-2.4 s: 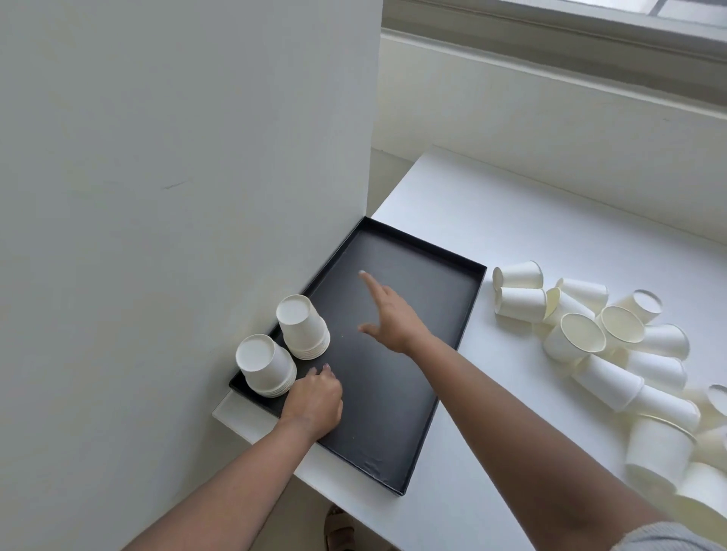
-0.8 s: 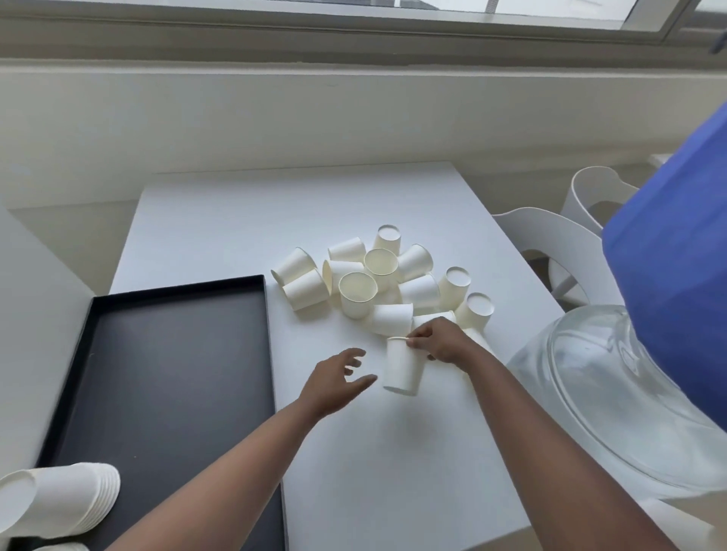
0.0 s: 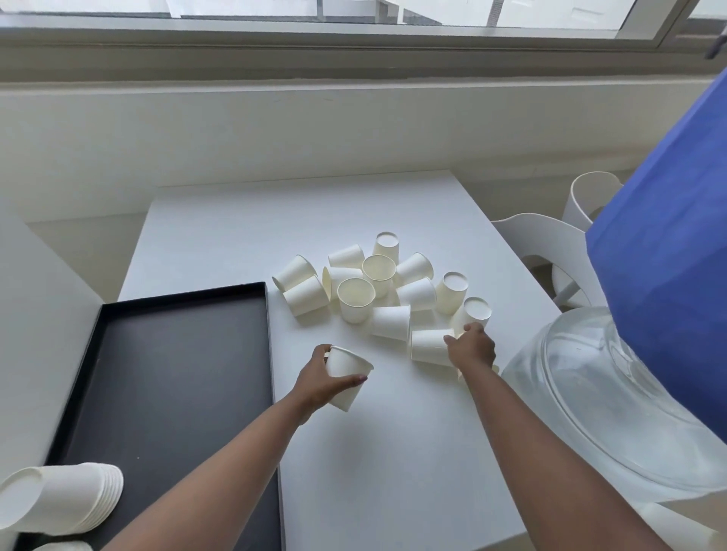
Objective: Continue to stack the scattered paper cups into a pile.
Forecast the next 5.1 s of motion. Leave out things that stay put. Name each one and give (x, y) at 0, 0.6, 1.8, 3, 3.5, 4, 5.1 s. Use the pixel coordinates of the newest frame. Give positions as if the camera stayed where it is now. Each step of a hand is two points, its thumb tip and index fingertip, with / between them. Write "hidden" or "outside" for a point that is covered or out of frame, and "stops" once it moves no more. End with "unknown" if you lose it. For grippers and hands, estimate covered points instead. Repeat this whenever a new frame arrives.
white paper cup: (346, 377) (342, 377) (349, 368) (342, 372) (347, 365) (333, 359) (317, 357)
white paper cup: (432, 347) (435, 346) (350, 340) hidden hidden hidden hidden
white paper cup: (476, 354) (476, 354) (476, 354) (366, 319) (354, 335) (338, 335) hidden
white paper cup: (390, 323) (390, 323) (390, 323) (390, 323) (390, 323) (387, 320) (342, 295)
left hand: (364, 377)/(337, 348) (362, 382)/(337, 354) (364, 365)/(347, 334) (360, 378)/(342, 340) (365, 375)/(349, 333) (351, 366)/(334, 331) (340, 360)/(318, 332)
right hand: (450, 337)/(468, 331) (464, 341)/(461, 340) (385, 341)/(362, 331) (395, 304)/(383, 289) (371, 328)/(356, 317) (396, 317)/(398, 306) (373, 289)/(362, 278)

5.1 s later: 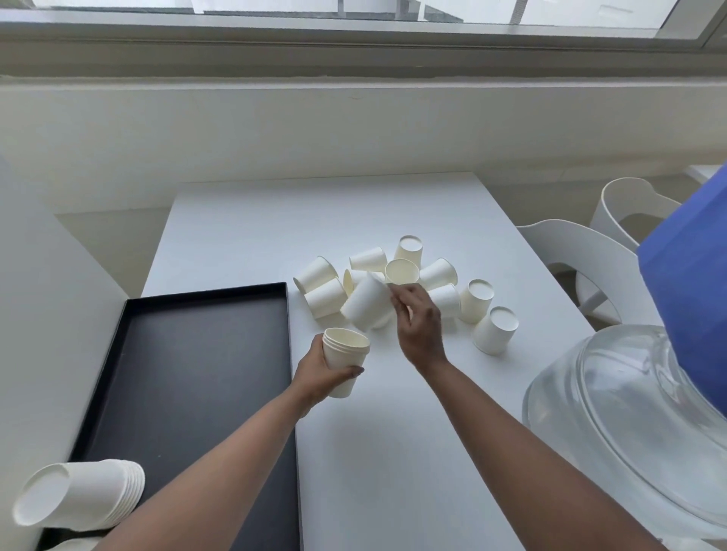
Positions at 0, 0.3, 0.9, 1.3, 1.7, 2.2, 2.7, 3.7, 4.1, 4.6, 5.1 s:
white paper cup: (343, 366) (342, 366) (335, 361) (319, 360) (320, 359) (322, 356) (323, 352) (318, 351) (320, 349) (325, 347) (326, 345)
white paper cup: (367, 301) (347, 323) (335, 330) (319, 331) hidden hidden hidden hidden hidden hidden hidden
white paper cup: (379, 301) (379, 301) (379, 301) (378, 303) (364, 289) (325, 307) (321, 316) (317, 320) (320, 318) hidden hidden
white paper cup: (444, 301) (444, 301) (444, 301) (444, 301) (444, 301) (444, 301) (444, 301) (431, 304) (431, 306) (336, 284) (321, 308)
left hand: (363, 368)/(340, 337) (361, 367)/(338, 335) (352, 358)/(328, 333) (338, 360)/(313, 336) (338, 359)/(313, 336) (340, 354)/(315, 329) (341, 348)/(319, 324) (337, 352)/(312, 331) (339, 349)/(314, 330) (345, 348)/(320, 324) (346, 343)/(321, 320)
right hand: (399, 296)/(388, 285) (370, 322)/(352, 311) (383, 335)/(354, 320) (389, 325)/(372, 315) (384, 295)/(370, 293) (345, 303)/(325, 288) (347, 324)/(321, 312) (437, 301)/(454, 291) (460, 297)/(453, 291) (358, 273)/(350, 268) (341, 308)/(330, 305)

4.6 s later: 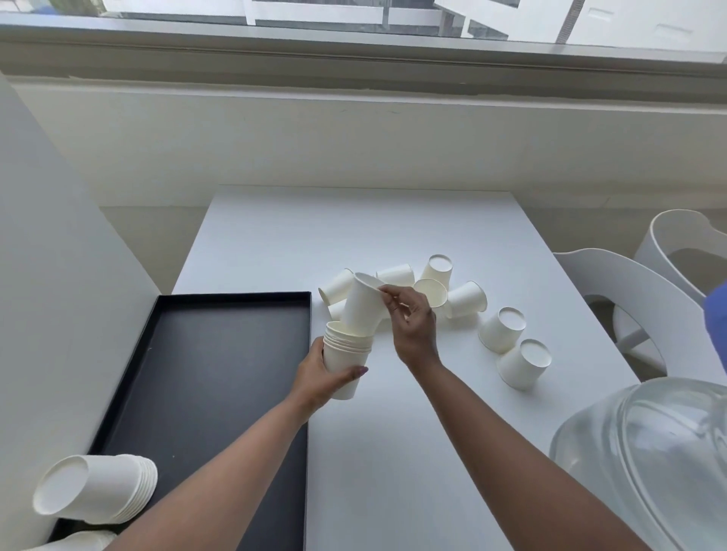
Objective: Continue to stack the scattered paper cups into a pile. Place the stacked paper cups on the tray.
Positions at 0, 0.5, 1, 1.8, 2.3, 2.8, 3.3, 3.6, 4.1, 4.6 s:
white paper cup: (345, 365) (346, 363) (347, 363) (320, 349) (256, 382) (200, 401) (152, 403) (129, 418) (126, 420) (114, 428)
white paper cup: (363, 303) (346, 326) (345, 327) hidden hidden hidden hidden hidden hidden hidden
left hand: (366, 368)/(342, 340) (368, 363)/(343, 336) (371, 366)/(334, 307) (328, 348)/(294, 341) (269, 403)/(244, 395) (225, 461)/(197, 427) (232, 478)/(204, 430) (229, 483)/(206, 432) (220, 490)/(206, 438) (217, 493)/(206, 440)
right hand: (386, 293)/(378, 286) (365, 327)/(355, 323) (365, 329)/(353, 323) (327, 363)/(344, 348) (253, 391)/(271, 354) (200, 408)/(184, 364) (160, 409)/(130, 365) (142, 422)/(106, 380) (142, 420)/(102, 380) (142, 423)/(95, 387)

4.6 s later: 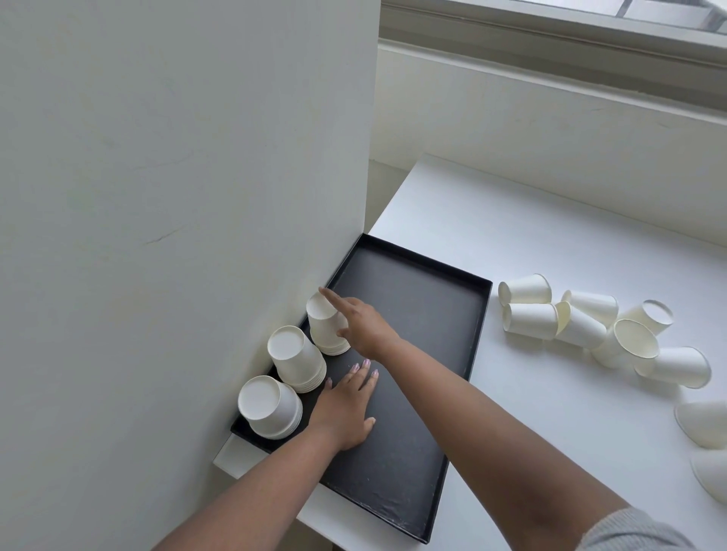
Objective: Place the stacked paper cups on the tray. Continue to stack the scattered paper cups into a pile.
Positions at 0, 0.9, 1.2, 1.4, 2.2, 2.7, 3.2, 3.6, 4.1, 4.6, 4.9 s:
white paper cup: (711, 475) (711, 475) (711, 475) outside (618, 421) (536, 340) (510, 339) (505, 346) (501, 346) (517, 363) (514, 362)
white paper cup: (703, 424) (703, 424) (703, 424) (703, 424) (703, 424) (703, 424) (703, 424) (690, 412) (629, 410) (568, 316) (542, 323)
left hand: (373, 414)/(374, 367) (443, 385)/(447, 356) (480, 384)/(482, 357) (491, 385)/(495, 360) (521, 387)/(523, 365) (598, 376)/(569, 331) (584, 358)/(548, 326) (578, 360)/(541, 328) (562, 365)/(535, 327) (575, 385)/(554, 339) (579, 381)/(563, 330)
right hand: (342, 329)/(323, 286) (571, 364)/(557, 351) (713, 444)/outside (713, 466)/outside (655, 424)/(688, 420) (605, 351)/(569, 350) (673, 392)/(679, 385) (704, 430)/(726, 391) (641, 408)/(672, 402) (603, 329)/(596, 313) (576, 343)/(572, 318)

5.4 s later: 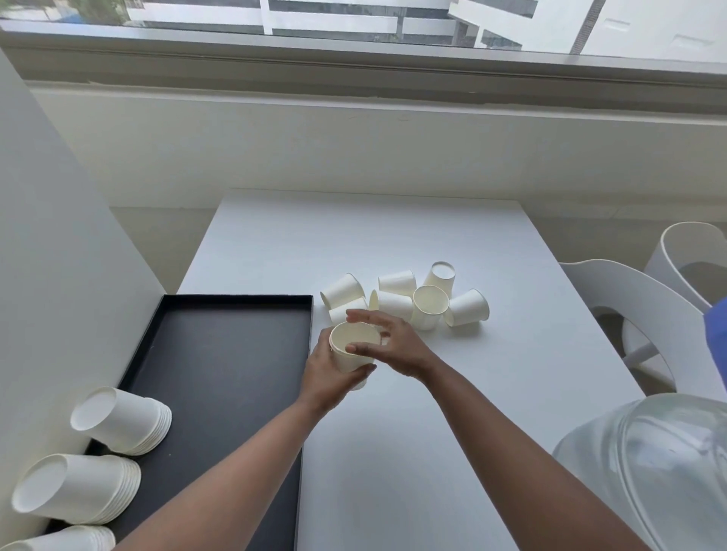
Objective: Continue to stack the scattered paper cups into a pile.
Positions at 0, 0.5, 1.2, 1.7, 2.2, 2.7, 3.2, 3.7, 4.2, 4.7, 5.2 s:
white paper cup: (353, 361) (310, 358) (305, 348) (313, 347) (306, 341) (282, 320) (280, 314) (288, 316) (302, 316) (303, 325) (297, 325)
white paper cup: (354, 339) (309, 340) (304, 332) hidden hidden hidden hidden hidden hidden hidden hidden
white paper cup: (345, 312) (345, 312) (344, 316) (311, 303) (302, 309) (280, 291) (280, 284) (288, 285) hidden hidden hidden
white paper cup: (342, 291) (342, 291) (342, 291) (342, 291) (342, 291) (342, 291) (332, 291) (328, 265) (304, 280) (303, 303) (296, 303)
left hand: (373, 364)/(350, 333) (331, 362)/(300, 342) (325, 355)/(296, 334) (332, 352)/(307, 327) (325, 338)/(303, 319) (305, 319)/(276, 304) (302, 312)/(272, 298) (309, 315)/(281, 297) (320, 316)/(294, 291) (323, 326)/(295, 302) (318, 328)/(289, 303)
right hand: (345, 347)/(346, 311) (353, 329)/(362, 310) (367, 316)/(365, 309) (336, 299)/(322, 289) (325, 317)/(308, 313) (345, 282)/(345, 270) (337, 278)/(332, 275) (349, 255)/(344, 243) (323, 274)/(307, 263) (345, 300)/(326, 281) (386, 312)/(382, 319)

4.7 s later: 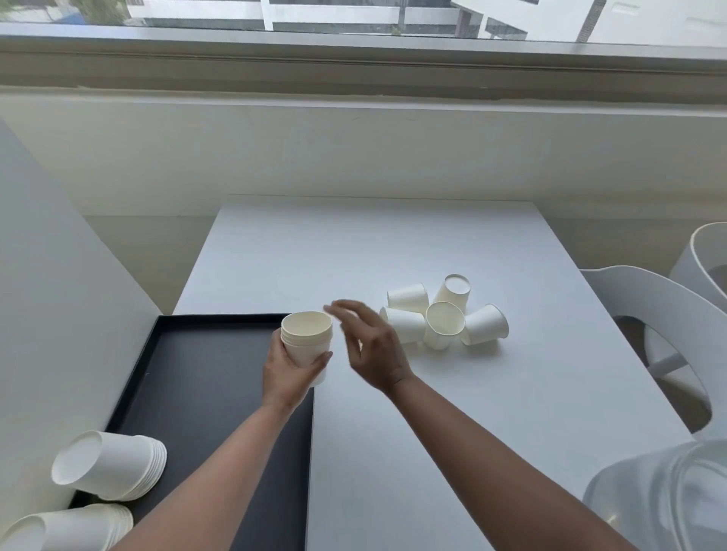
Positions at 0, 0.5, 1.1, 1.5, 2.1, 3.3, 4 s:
white paper cup: (307, 352) (301, 352) (313, 355) (319, 356) (326, 355) (331, 356) (329, 363)
white paper cup: (404, 326) (401, 323) (348, 287) (321, 309) (325, 321) (334, 323) hidden
white paper cup: (443, 325) (443, 325) (443, 325) (443, 325) (443, 325) (394, 290) (332, 327)
left hand: (329, 354)/(298, 326) (324, 356)/(292, 328) (334, 360)/(304, 329) (340, 359)/(311, 327) (347, 360)/(321, 328) (352, 364)/(325, 331) (355, 375)/(328, 337)
right hand: (353, 327)/(331, 307) (397, 334)/(392, 341) (374, 284)/(364, 276) (353, 309)/(328, 292) (363, 338)/(330, 317) (420, 290)/(412, 263) (353, 345)/(329, 330)

